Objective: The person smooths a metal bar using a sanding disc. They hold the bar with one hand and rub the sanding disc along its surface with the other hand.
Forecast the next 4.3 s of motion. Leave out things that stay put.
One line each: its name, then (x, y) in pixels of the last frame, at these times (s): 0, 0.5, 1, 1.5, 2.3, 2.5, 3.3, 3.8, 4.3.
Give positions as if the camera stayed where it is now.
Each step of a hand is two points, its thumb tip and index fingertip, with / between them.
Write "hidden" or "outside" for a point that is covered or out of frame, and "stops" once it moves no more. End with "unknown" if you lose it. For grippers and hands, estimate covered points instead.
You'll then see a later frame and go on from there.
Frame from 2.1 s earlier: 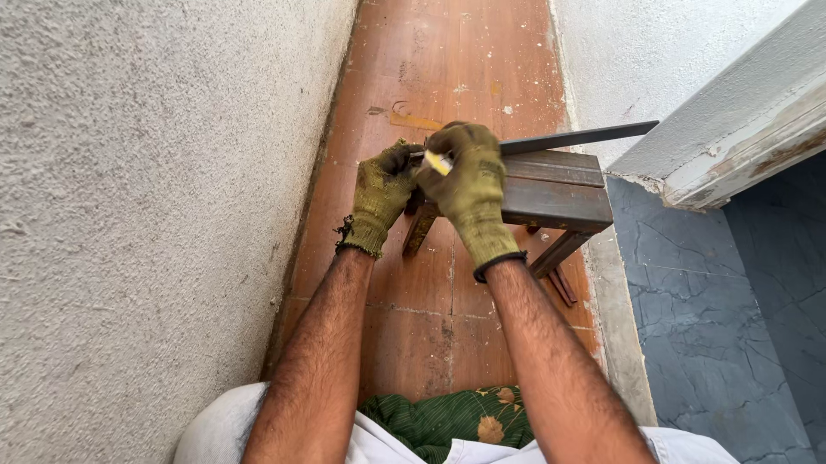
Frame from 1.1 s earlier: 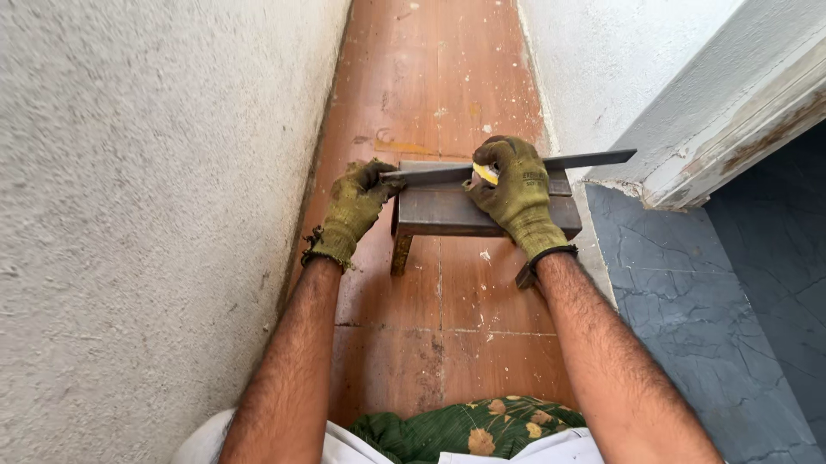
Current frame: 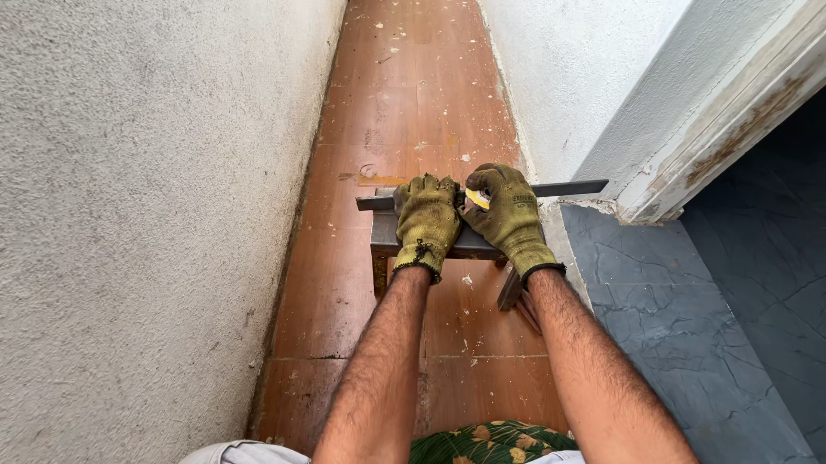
long flat metal bar: (483, 196) (485, 200) (480, 195) (493, 190) (396, 211) (392, 210) (377, 207) stops
yellow sanding disc: (478, 198) (377, 207) (362, 212) (369, 204) (513, 200) (509, 202) (471, 213) (472, 210) (480, 206)
left hand: (449, 206)/(449, 191) (457, 217)/(450, 203) (458, 217)/(450, 206) (458, 221)/(450, 212) (384, 215)/(371, 205) (433, 211)/(413, 207) (450, 214)/(449, 198) (449, 213)/(447, 198) (452, 207)/(445, 194)
right hand: (470, 206)/(473, 183) (378, 225)/(378, 203) (356, 233)/(350, 211) (360, 221)/(356, 202) (503, 205)/(511, 186) (501, 206)/(508, 187) (462, 221)/(466, 199) (451, 212)/(455, 193) (467, 210)/(472, 194)

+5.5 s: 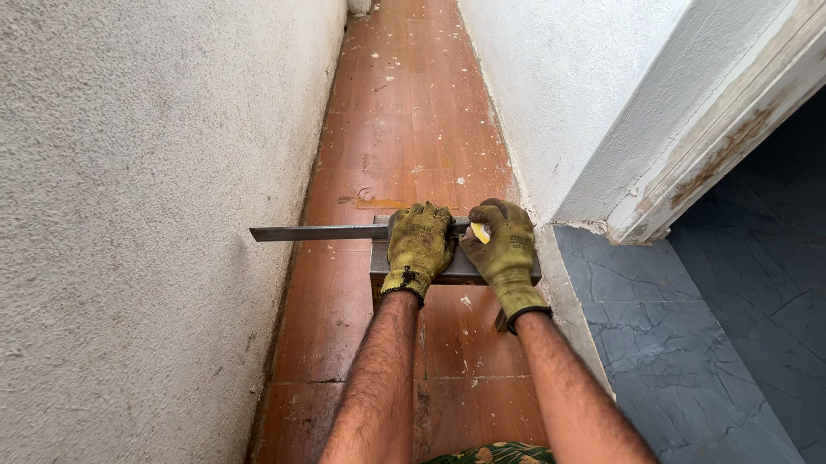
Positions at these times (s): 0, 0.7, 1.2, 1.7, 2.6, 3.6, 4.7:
yellow sanding disc: (479, 232) (475, 232) (473, 228) (462, 229) (460, 235) (462, 235) (471, 228)
right hand: (470, 237)/(474, 217) (468, 239)/(467, 214) (466, 236)/(473, 208) (457, 240)/(458, 220) (457, 239)/(459, 217) (456, 242)/(453, 218) (463, 235)/(466, 211)

